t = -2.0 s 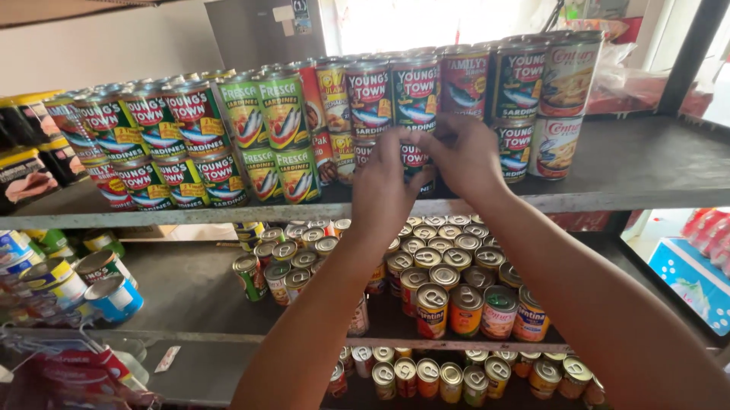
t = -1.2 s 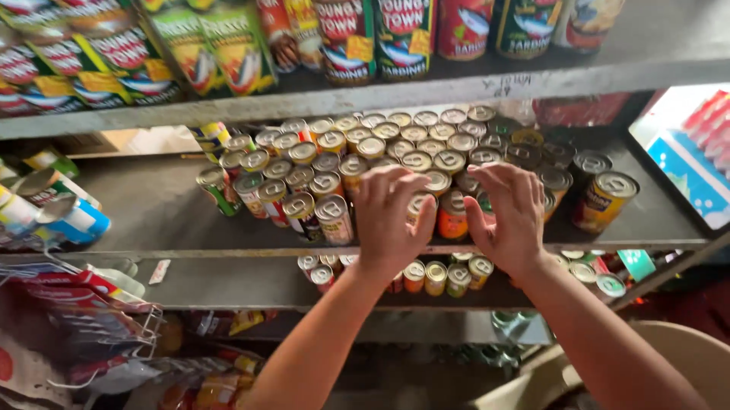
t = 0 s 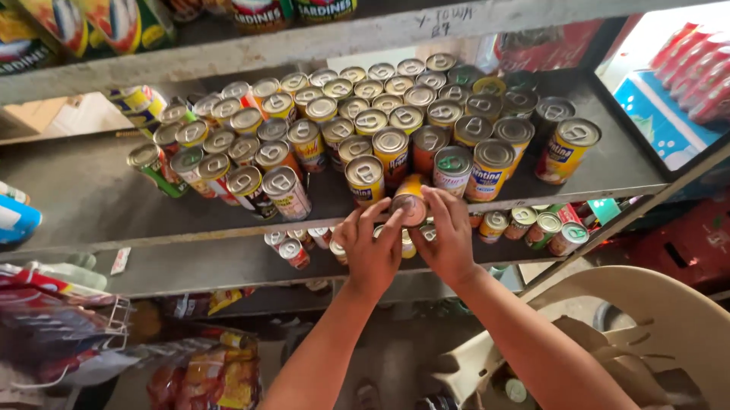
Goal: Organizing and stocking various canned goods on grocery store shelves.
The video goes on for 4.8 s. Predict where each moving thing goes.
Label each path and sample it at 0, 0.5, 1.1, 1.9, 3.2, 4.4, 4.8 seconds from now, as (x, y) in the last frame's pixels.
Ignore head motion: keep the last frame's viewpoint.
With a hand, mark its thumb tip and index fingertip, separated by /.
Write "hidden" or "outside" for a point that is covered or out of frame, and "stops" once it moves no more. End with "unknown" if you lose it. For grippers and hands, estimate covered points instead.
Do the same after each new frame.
yellow Wow Ulam afritada can: (409, 203) (417, 197) (425, 183) (404, 198) (388, 200) outside outside
yellow Wow Ulam menudo can: (429, 148) (429, 148) (429, 148) (419, 157) (446, 166) outside outside
pink Century can with green lid: (452, 172) (452, 172) (464, 169) hidden hidden (490, 184) (490, 184)
yellow-orange Argentina can: (489, 171) (489, 171) (503, 168) (529, 170) stops
left hand: (393, 230)/(402, 206) (429, 222)/(413, 204) (431, 204)/(424, 175) (416, 215)/(399, 195) (383, 198)/(377, 153) outside outside
right hand: (411, 225)/(423, 192) (446, 224)/(446, 199) (451, 216)/(450, 195) (440, 167)/(432, 144) (456, 160)/(459, 93) outside outside

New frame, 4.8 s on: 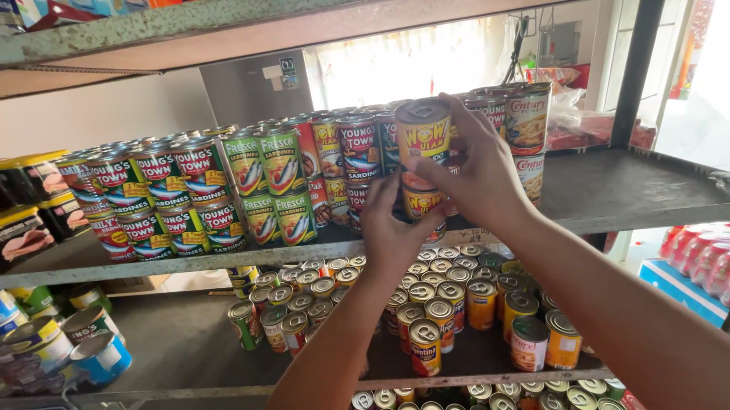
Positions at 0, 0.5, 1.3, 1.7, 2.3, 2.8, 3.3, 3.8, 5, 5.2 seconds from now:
yellow Wow Ulam afritada can: (424, 212) (332, 206) (322, 217) stops
yellow Wow Ulam menudo can: (423, 142) (324, 143) (306, 153) (308, 152) (316, 175) stops
pale Young's Town can: (342, 347) (342, 347) (342, 347) (342, 347) (342, 347) (342, 347) (395, 349) (391, 350) (452, 348) (464, 351)
yellow and red Argentina can: (425, 347) (425, 347) (425, 347) (425, 347) (425, 347) (425, 347) (423, 350) (423, 347) (491, 342) (494, 346)
left hand: (445, 209)/(406, 167) (346, 204)/(297, 162) (328, 208)/(295, 188) (321, 225)/(315, 227) (319, 255)/(314, 246) (347, 374)/(337, 353) (386, 358)/(372, 346) (398, 367)/(369, 341) (449, 362)/(443, 339) (453, 359)/(455, 341)
right hand: (414, 168)/(442, 94) (316, 174)/(337, 107) (297, 176)/(311, 114) (303, 182)/(292, 123) (335, 264)/(323, 241) (397, 369)/(401, 335) (413, 369)/(419, 337) (418, 363)/(422, 336) (490, 354)/(498, 343) (492, 358)/(498, 345)

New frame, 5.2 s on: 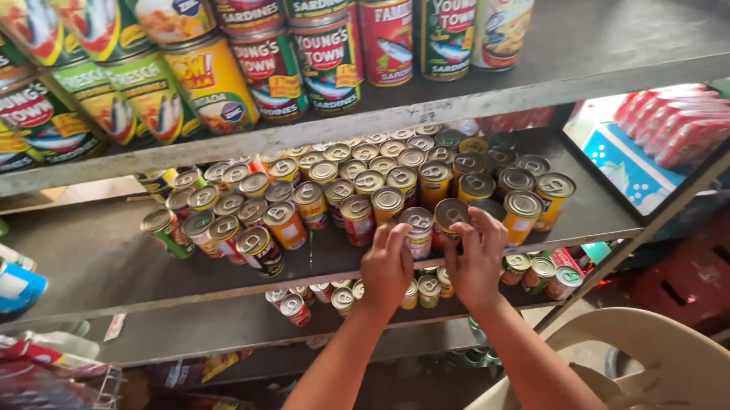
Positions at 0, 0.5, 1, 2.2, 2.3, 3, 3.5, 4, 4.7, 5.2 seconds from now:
yellow and red Argentina can: (451, 224) (447, 214) (436, 219) stops
black Family's sardines can: (261, 252) (261, 252) (261, 252) (261, 252) (248, 245) (289, 244) (370, 232) (366, 237) (368, 240) (372, 239)
orange-yellow Wow Ulam lechon paksiw can: (311, 205) (311, 205) (311, 205) (331, 243) (330, 241) (321, 251) (315, 236) (268, 249) stops
left hand: (406, 243)/(408, 225) (420, 239)/(404, 213) (267, 238)/(261, 226) (279, 258)/(270, 248) (255, 259)/(228, 244) (296, 256)/(254, 244) (332, 244)/(320, 221) (314, 220)/(315, 198) (311, 231)/(315, 223) (343, 256)/(325, 229)
right hand: (448, 238)/(455, 225) (444, 236)/(455, 209) (353, 267)/(343, 248) (313, 261)/(336, 223) (314, 262)/(337, 226) (317, 284)/(333, 231) (344, 258)/(366, 227) (346, 264)/(370, 233) (348, 269)/(371, 237) (351, 271)/(364, 234)

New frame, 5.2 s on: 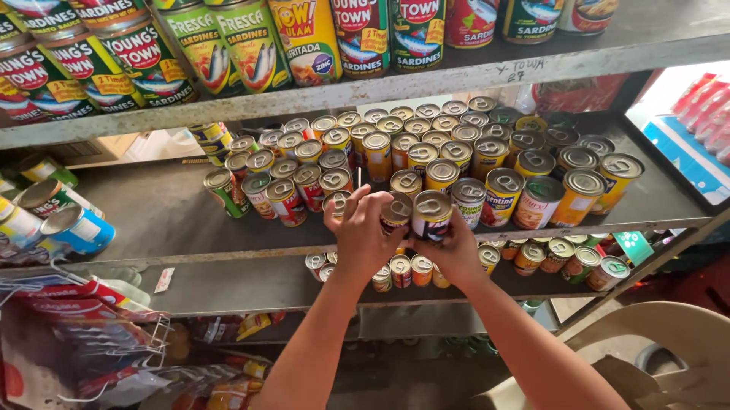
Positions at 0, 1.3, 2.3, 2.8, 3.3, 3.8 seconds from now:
black Family's sardines can: (431, 216) (583, 133) outside outside hidden hidden
black Family's sardines can: (395, 215) (540, 218) (472, 25) (488, 3) (453, 69) (453, 69)
orange-yellow Wow Ulam lechon paksiw can: (336, 208) (336, 208) (336, 208) (336, 208) (336, 208) (327, 224)
small red-labelled can: (406, 186) (406, 186) (406, 186) (406, 186) (406, 186) (391, 204)
left hand: (403, 230)/(389, 202) (554, 215)/(523, 138) (482, 17)/outside (479, 16)/outside (401, 211)/(399, 190) (339, 234)/(322, 215)
right hand: (411, 246)/(425, 211) (549, 206)/(558, 146) outside outside (416, 233)/(421, 197) (394, 252)/(395, 226)

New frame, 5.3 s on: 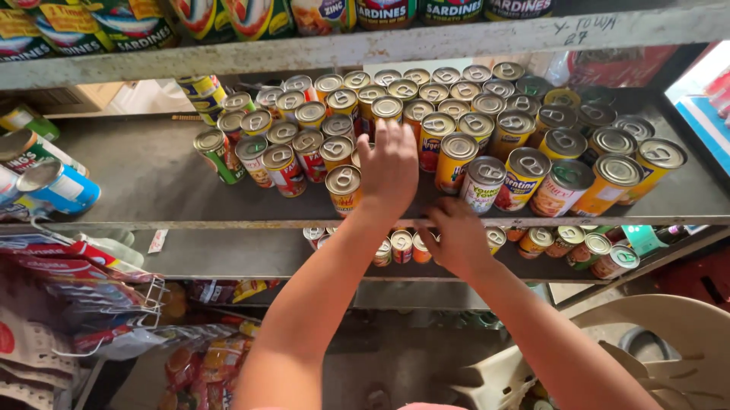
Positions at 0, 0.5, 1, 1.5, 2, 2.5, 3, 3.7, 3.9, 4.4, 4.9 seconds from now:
orange-yellow Wow Ulam lechon paksiw can: (344, 190) (344, 190) (344, 190) (344, 190) (344, 190) (344, 190) (344, 190) (344, 190) (344, 190) (338, 172) (350, 192)
yellow Wow Ulam mechado can: hidden hidden hidden hidden hidden (410, 160) (416, 190) (420, 199) (415, 201) (419, 204) (413, 211)
left hand: (407, 145)/(404, 127) (413, 117)/(413, 115) (398, 133)/(396, 132) (403, 130)/(414, 96) (407, 119)/(409, 120) (395, 150)/(402, 140) (401, 183)/(403, 181) (380, 207)/(375, 193) (357, 195)/(349, 178) (342, 188)/(329, 170) (378, 210)/(346, 175)
right hand: (421, 230)/(427, 214) (416, 236)/(420, 209) (396, 236)/(407, 187) (390, 238)/(406, 185) (397, 236)/(408, 185) (393, 237)/(408, 188) (398, 213)/(425, 176) (407, 219)/(423, 182) (405, 222)/(425, 182) (407, 225)/(428, 185) (411, 234)/(419, 190)

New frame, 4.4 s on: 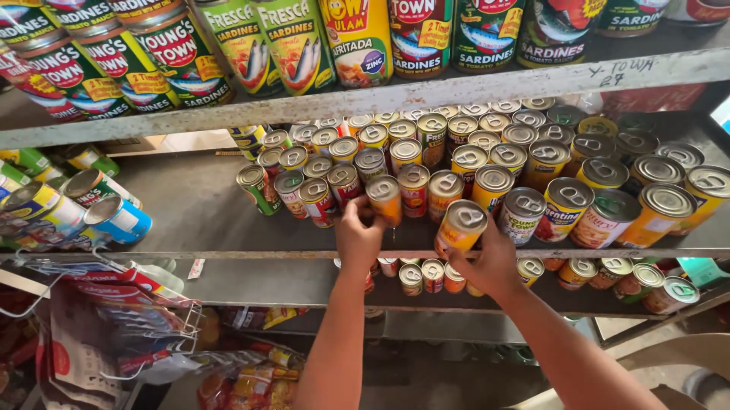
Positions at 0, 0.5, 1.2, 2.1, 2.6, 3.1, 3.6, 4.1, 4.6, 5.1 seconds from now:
orange-yellow Wow Ulam lechon paksiw can: (384, 200) (399, 219) (441, 235) (449, 253) (608, 192) outside outside (635, 14) stops
yellow Wow Ulam mechado can: (461, 229) (456, 236) (484, 186) (457, 207) outside outside outside outside hidden hidden
left hand: (381, 215)/(368, 197) (419, 235)/(386, 202) (455, 254)/(434, 208) (468, 263)/(447, 216) (642, 235)/(610, 112) outside outside outside (525, 187)/(541, 164) (361, 205)/(340, 184)
right hand: (449, 251)/(469, 210) (454, 259)/(460, 215) (462, 214)/(480, 165) (449, 247)/(467, 198) (675, 179)/(694, 99) outside outside outside (684, 102)/outside (412, 244)/(402, 228)

